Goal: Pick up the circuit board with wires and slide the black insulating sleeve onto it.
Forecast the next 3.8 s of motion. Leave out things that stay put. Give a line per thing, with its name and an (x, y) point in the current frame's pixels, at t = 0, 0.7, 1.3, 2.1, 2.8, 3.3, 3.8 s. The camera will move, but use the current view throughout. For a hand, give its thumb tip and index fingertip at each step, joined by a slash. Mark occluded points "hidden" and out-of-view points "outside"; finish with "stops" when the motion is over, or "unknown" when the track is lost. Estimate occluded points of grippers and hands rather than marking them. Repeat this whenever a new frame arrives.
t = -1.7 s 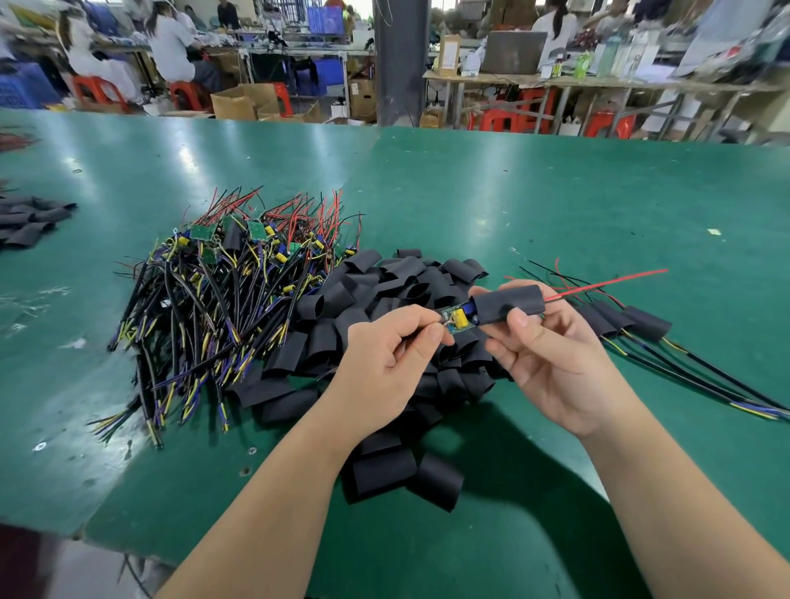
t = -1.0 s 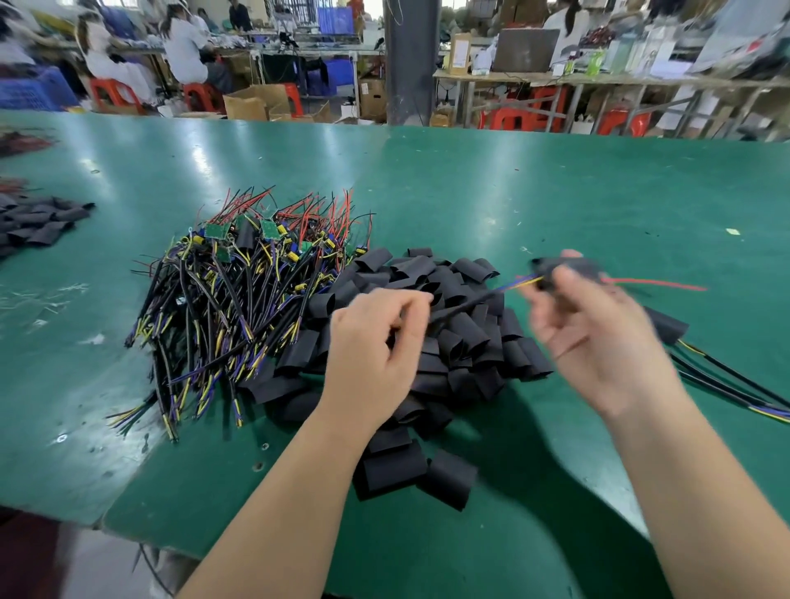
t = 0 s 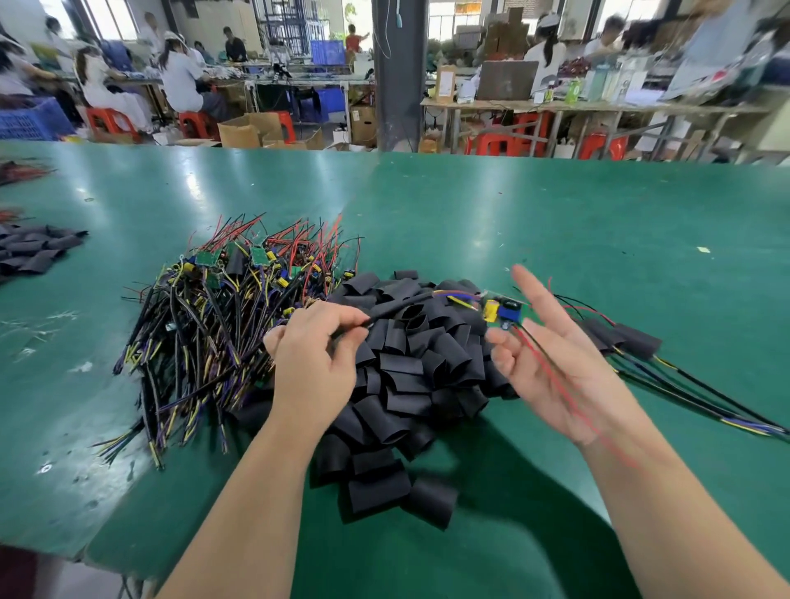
circuit board with wires: (591, 353) (575, 359) stops
black insulating sleeve: (590, 351) (570, 360) stops
circuit board with wires: (499, 310) (442, 338) (416, 332) (404, 324) (400, 320) (411, 329) (430, 337)
black insulating sleeve: hidden hidden (414, 388) (504, 320) (581, 289) (578, 284) (474, 325)
left hand: (359, 329)/(370, 322) (401, 329)/(416, 309) (389, 328)/(391, 337) (371, 324)/(382, 331) (365, 321)/(377, 326) (380, 326)/(388, 333) (403, 330)/(410, 333)
right hand: (514, 329)/(507, 270) (453, 345)/(449, 331) (402, 393)/(399, 369) (528, 319)/(534, 332) (617, 281)/(585, 267) (611, 278)/(576, 273) (480, 328)/(491, 311)

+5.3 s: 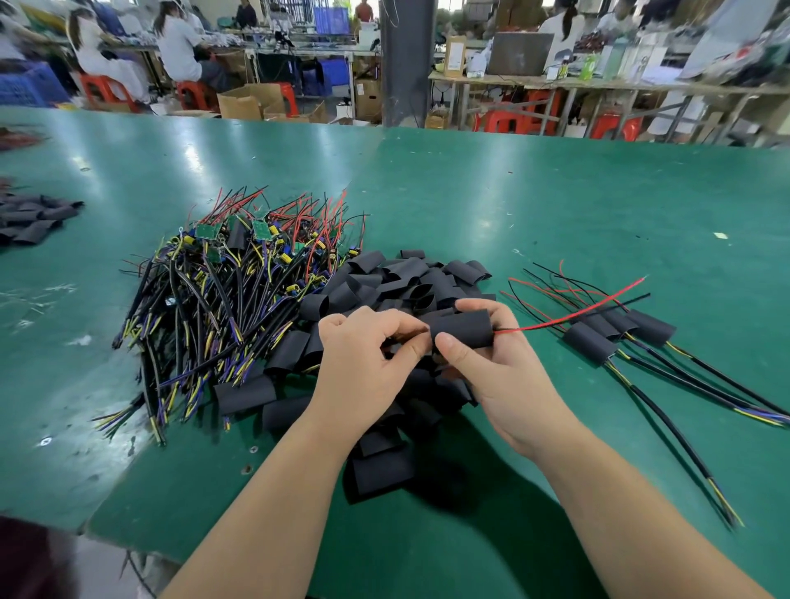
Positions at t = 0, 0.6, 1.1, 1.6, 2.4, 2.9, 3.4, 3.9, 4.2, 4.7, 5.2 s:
circuit board with wires: (454, 331) (587, 321) (590, 331) (593, 344) stops
black insulating sleeve: (462, 330) (586, 319) (589, 330) (593, 344) stops
circuit board with wires: hidden hidden hidden (392, 293) (408, 325) (404, 326) (380, 289) (390, 296) (392, 297) (429, 316) (426, 313)
black insulating sleeve: hidden hidden hidden hidden (419, 361) (409, 373) (578, 281) (572, 281) (559, 278) (477, 313) (472, 320)
left hand: (436, 331)/(437, 327) (278, 318)/(277, 295) (289, 300)/(272, 301) (375, 297)/(372, 286) (393, 323)/(395, 333) (387, 320)/(393, 307) (348, 284)/(367, 275) (356, 290)/(376, 283) (358, 291)/(379, 283) (398, 307)/(417, 299) (395, 302)/(411, 293)
right hand: (437, 338)/(453, 307) (605, 325)/(612, 301) (574, 312)/(560, 291) (422, 370)/(413, 337) (410, 369)/(398, 333) (401, 388)/(386, 336) (578, 271)/(564, 272) (589, 267)/(558, 278) (584, 269)/(532, 277) (464, 327)/(460, 297) (457, 338)/(454, 300)

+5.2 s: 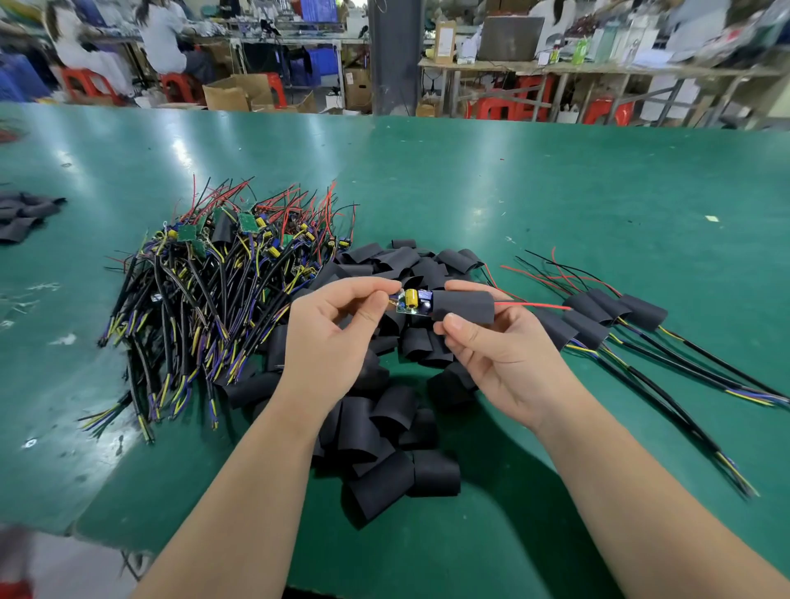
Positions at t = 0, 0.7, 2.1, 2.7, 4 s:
circuit board with wires: (416, 301) (438, 315) hidden hidden (622, 312)
black insulating sleeve: (463, 308) (444, 315) (610, 313) hidden (622, 312)
circuit board with wires: hidden hidden hidden (384, 227) (412, 296)
left hand: (384, 291)/(400, 282) (412, 314)/(409, 296) (278, 304)/(274, 291) (320, 276)/(319, 273) (391, 302)/(400, 312)
right hand: (447, 326)/(444, 288) (430, 329)/(423, 301) (557, 331)/(584, 304) (525, 304)/(519, 288) (400, 434)/(365, 394)

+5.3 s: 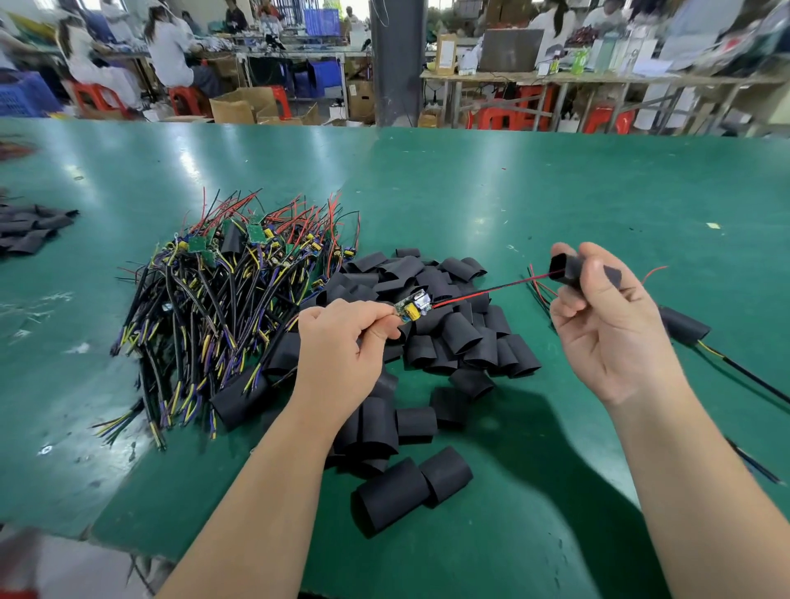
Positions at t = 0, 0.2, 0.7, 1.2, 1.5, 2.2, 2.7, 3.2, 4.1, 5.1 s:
circuit board with wires: (413, 305) (433, 319) (444, 325) (455, 327) (597, 260) (606, 291) (612, 313) stops
black insulating sleeve: (583, 272) (545, 290) (487, 308) (460, 326) (598, 258) (606, 288) (612, 311) stops
circuit board with wires: hidden hidden hidden hidden hidden hidden (382, 233) (449, 328) (413, 306) (411, 309)
black insulating sleeve: hidden hidden hidden hidden hidden hidden hidden hidden (406, 426) (532, 316)
left hand: (393, 312)/(403, 323) (414, 326)/(419, 333) (423, 329)/(442, 337) (438, 336)/(438, 327) (344, 298)/(344, 284) (283, 312)/(279, 304) (307, 286)/(313, 274) (427, 331)/(436, 311) (389, 313)/(396, 318) (387, 313)/(395, 316)
right hand: (586, 263)/(587, 246) (532, 296)/(551, 262) (498, 313)/(490, 290) (449, 342)/(443, 307) (591, 261)/(614, 271) (544, 315)/(534, 309) (492, 324)/(485, 313) (442, 340)/(449, 312) (378, 474)/(371, 400) (512, 296)/(518, 300)

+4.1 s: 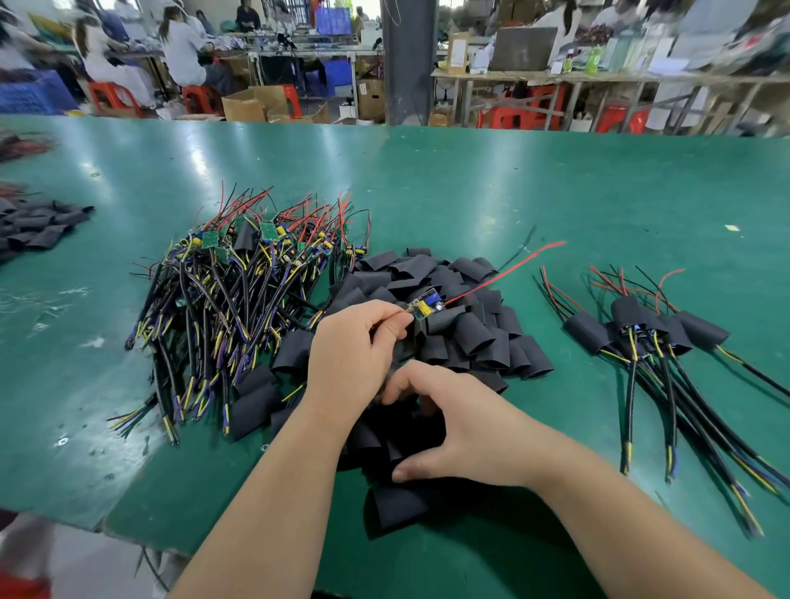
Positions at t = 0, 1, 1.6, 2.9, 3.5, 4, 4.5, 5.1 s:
circuit board with wires: (425, 305) (423, 308) (446, 332) (438, 324) (432, 322) (421, 315) (455, 333) (450, 339)
black insulating sleeve: (417, 426) (546, 317) (613, 283) (624, 281) (613, 280) (609, 278) (502, 315) (488, 325)
left hand: (401, 312)/(408, 317) (398, 312)/(406, 316) (421, 325)/(433, 336) (411, 323)/(423, 335) (407, 322)/(421, 336) (399, 319)/(410, 336) (427, 332)/(441, 343) (431, 336)/(444, 352)
right hand: (388, 474)/(382, 400) (525, 297)/(532, 301) (652, 253)/(598, 267) (644, 247)/(609, 266) (650, 246)/(593, 255) (657, 243)/(583, 238) (501, 318)/(489, 285) (469, 341)/(479, 310)

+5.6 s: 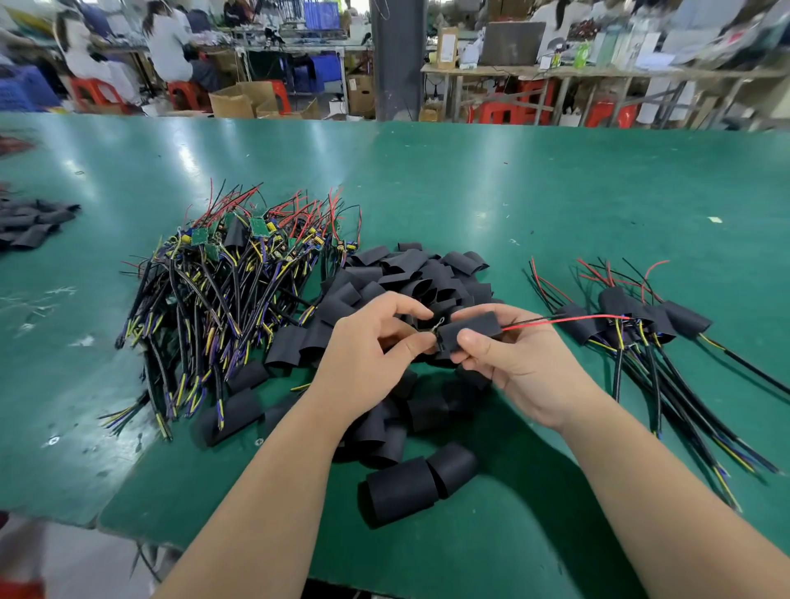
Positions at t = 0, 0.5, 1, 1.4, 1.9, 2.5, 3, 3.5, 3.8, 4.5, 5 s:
circuit board with wires: (459, 335) (454, 325) (445, 331) (565, 266) hidden hidden (582, 303) (582, 303) (582, 303) (582, 303) hidden
black insulating sleeve: (468, 332) (470, 320) (450, 330) (568, 264) hidden hidden (582, 301) (582, 301) (582, 301) (582, 301) hidden
circuit board with wires: hidden hidden hidden hidden hidden (328, 235) (459, 319) (450, 315) (431, 306) (413, 296) (405, 297)
black insulating sleeve: hidden hidden hidden hidden hidden hidden hidden hidden (461, 325) (459, 322) (535, 270)
left hand: (428, 335)/(433, 326) (425, 330)/(426, 332) (418, 331)/(410, 322) (368, 290)/(366, 288) (274, 310)/(260, 281) (280, 283)/(278, 271) (411, 306)/(424, 315) (424, 310)/(431, 298) (380, 316)/(400, 322) (363, 307)/(383, 314) (360, 305)/(377, 316)
right hand: (462, 341)/(454, 321) (478, 302)/(455, 318) (450, 326)/(439, 314) (554, 263)/(567, 265) (555, 308)/(549, 300) (531, 312)/(519, 310) (464, 317)/(462, 304) (465, 311)/(460, 297) (478, 324)/(460, 289) (452, 333)/(450, 287) (536, 275)/(529, 259)

